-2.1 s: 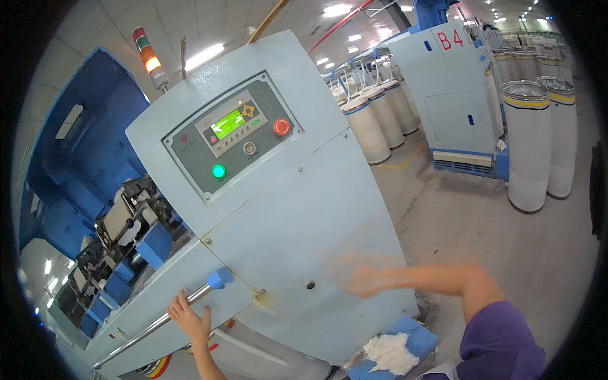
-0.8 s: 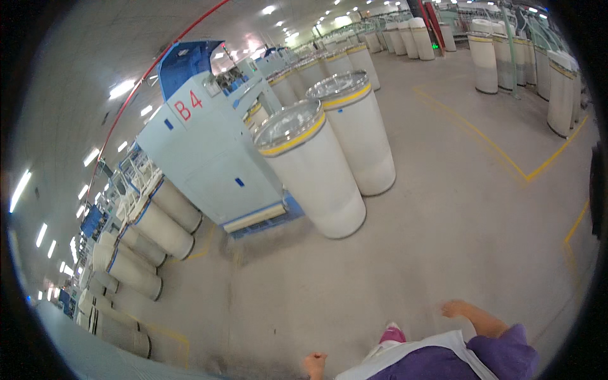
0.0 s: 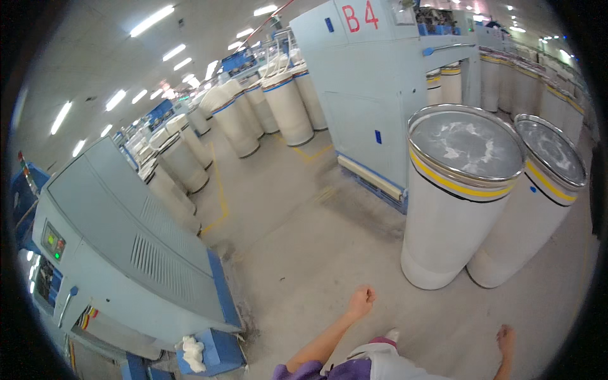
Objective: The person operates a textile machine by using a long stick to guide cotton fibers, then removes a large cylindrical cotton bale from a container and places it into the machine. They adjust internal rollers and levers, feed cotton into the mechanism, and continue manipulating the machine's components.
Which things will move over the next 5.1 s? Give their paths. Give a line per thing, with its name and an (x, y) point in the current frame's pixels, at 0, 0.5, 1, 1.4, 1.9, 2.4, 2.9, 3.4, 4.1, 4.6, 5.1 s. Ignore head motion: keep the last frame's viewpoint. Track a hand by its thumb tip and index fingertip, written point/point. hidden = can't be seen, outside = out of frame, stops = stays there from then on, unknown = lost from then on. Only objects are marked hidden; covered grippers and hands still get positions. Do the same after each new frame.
tall white can with yellow band: (454, 195) (456, 193) (427, 182) (423, 185) (433, 192) (454, 182) (442, 168) (473, 147) hidden hidden hidden
tall white can with yellow band and blue mark: (532, 204) (532, 204) (526, 192) (525, 180) (530, 166) (538, 140) (536, 132) (535, 120) (524, 94) (493, 35) (493, 35)
left hand: (379, 300)/(375, 291) (474, 204)/(473, 183) (492, 190)/(477, 180) (495, 189)/(487, 183) (511, 187)/(505, 180) (516, 162)/(501, 156) (500, 137)/(492, 136) (493, 108)/(488, 105) (445, 50)/(441, 53) (442, 52)/(441, 57) (444, 61)/(446, 65)
right hand: (501, 333)/(503, 327) (564, 223)/(567, 208) (544, 176)/(550, 168) (549, 164)/(556, 158) (544, 130)/(547, 127) (541, 122)/(542, 120) (543, 121)/(544, 119) (542, 116)/(543, 112) (521, 96)/(524, 94) (469, 50)/(471, 54) (473, 54)/(475, 55)

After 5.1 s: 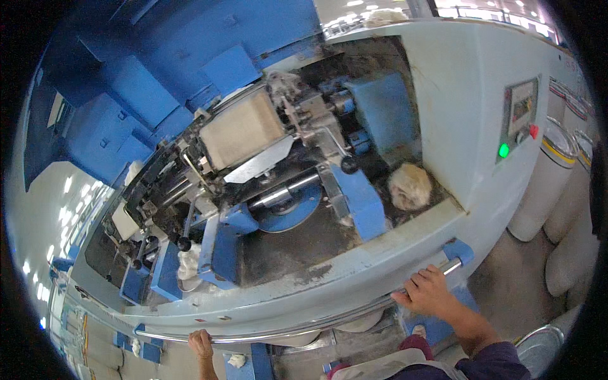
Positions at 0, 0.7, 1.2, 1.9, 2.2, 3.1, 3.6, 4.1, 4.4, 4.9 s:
beige cloth roller cover: (242, 128) (242, 128) (232, 123) (225, 75) (231, 91) (228, 69) (233, 64) (227, 74) (223, 81) (216, 95)
left hand: (204, 332)/(207, 339) (194, 327)/(184, 321) (187, 150)/(180, 131) (192, 96)/(186, 79) (201, 126)/(194, 95) (189, 74)/(177, 60) (195, 65)/(181, 51) unknown
right hand: (395, 296)/(413, 290) (287, 156)/(257, 132) (276, 114)/(237, 106) (253, 45)/(259, 34) (236, 51)/(241, 53) (240, 20)/(242, 20) (243, 19)/(244, 24) (290, 137)/(291, 137) (302, 136)/(304, 139) (294, 134)/(291, 135)

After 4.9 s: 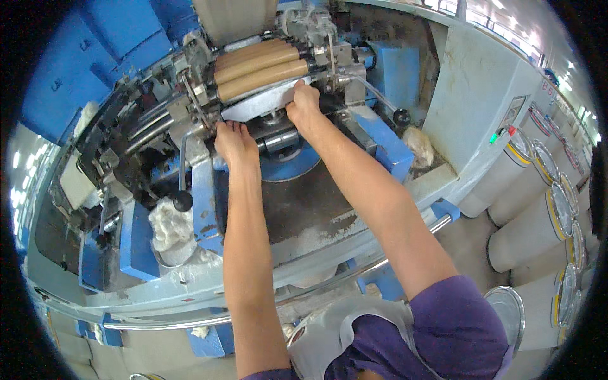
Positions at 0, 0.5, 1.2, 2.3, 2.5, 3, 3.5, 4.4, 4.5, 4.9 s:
long metal guide plate: (264, 103) (261, 101) (312, 161) (274, 232) (271, 233) (267, 251) stops
hinged steel roller: (280, 142) (280, 142) (280, 142) (280, 142) (280, 142) (280, 142) (272, 141) (299, 156) stops
left hand: (217, 121)/(223, 117) (214, 101)/(223, 87) (274, 197)/(287, 188) (178, 142)/(185, 145) (167, 140)/(170, 140) (268, 234)/(272, 218) (324, 137)/(313, 119) (303, 257)/(309, 239) (307, 255)/(310, 240) (296, 262)/(298, 245)
right hand: (299, 80)/(293, 80) (293, 80)/(290, 84) (356, 151)/(358, 129) (306, 241)/(315, 236) (294, 249)/(311, 231) (340, 143)/(341, 141) (341, 116)/(343, 109) (277, 123)/(280, 119) (284, 120)/(283, 114) (288, 111)/(288, 108)

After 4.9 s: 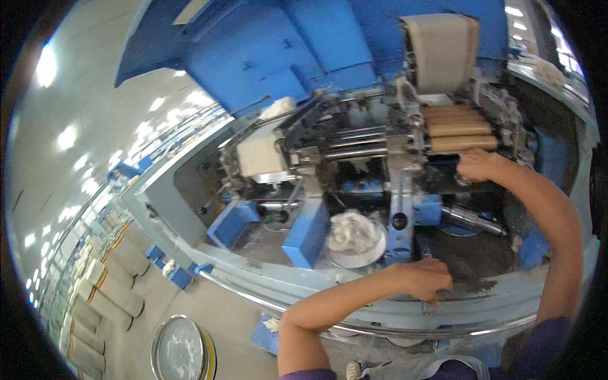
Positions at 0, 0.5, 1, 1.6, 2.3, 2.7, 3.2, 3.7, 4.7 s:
small metal funnel: hidden (470, 134) (472, 264) (453, 232) (460, 169) (461, 174) stops
bowl of cotton: (355, 238) (355, 238) (355, 238) (355, 238) (351, 240) (335, 211) (343, 219) (348, 232) (342, 235)
strip of white cotton sliver: hidden (467, 148) (479, 268) (480, 262) (480, 257) stops
small blade with cotton fluff: hidden hidden hidden hidden hidden (369, 267) (374, 271) (379, 276) (480, 219)
left hand: (434, 305)/(441, 292) (456, 222)/(451, 200) (467, 278)/(471, 254) (466, 250)/(451, 197) (341, 274)/(341, 261) (327, 248)/(325, 241) (335, 248)/(334, 242) (339, 264)/(339, 258) (459, 244)/(460, 228)
right hand: (468, 176)/(468, 173) (477, 135)/(480, 133) (494, 271)/(499, 265) (471, 247)/(469, 233) (473, 171)/(468, 169) (462, 178)/(467, 175) (393, 295)/(387, 285) (395, 294)/(397, 284) (482, 219)/(479, 217)

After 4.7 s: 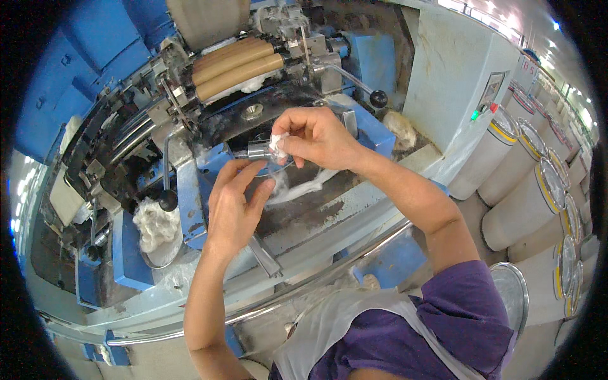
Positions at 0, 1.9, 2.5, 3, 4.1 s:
left hand: (268, 184)/(261, 167) (217, 95)/(220, 89) (265, 83)/(270, 77) (219, 104)/(221, 99) (250, 95)/(252, 95)
right hand: (280, 145)/(276, 144) (229, 115)/(234, 111) (274, 106)/(277, 105) (230, 129)/(237, 124) (274, 102)/(277, 100)

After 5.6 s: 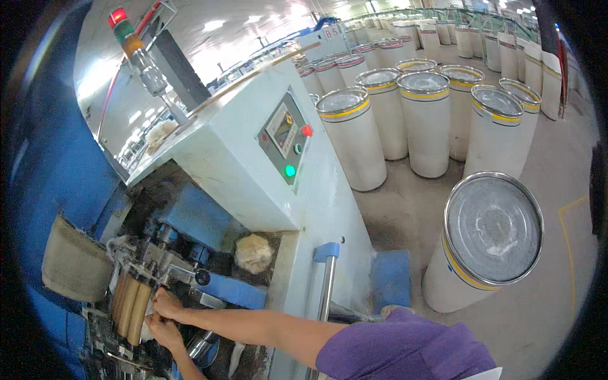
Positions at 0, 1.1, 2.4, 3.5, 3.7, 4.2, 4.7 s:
small blade with cotton fluff: hidden hidden hidden hidden hidden (264, 333) (208, 358)
left hand: (164, 315)/(160, 313) (171, 319)/(170, 315) outside/(202, 378) (226, 376)/(215, 367) outside/(210, 378) outside (201, 359)/(205, 352)
right hand: (155, 302)/(157, 301) (163, 303)/(166, 305) (230, 341)/(228, 339) (271, 335)/(259, 333) (279, 337)/(257, 334) (289, 327)/(265, 328) (209, 360)/(217, 362)

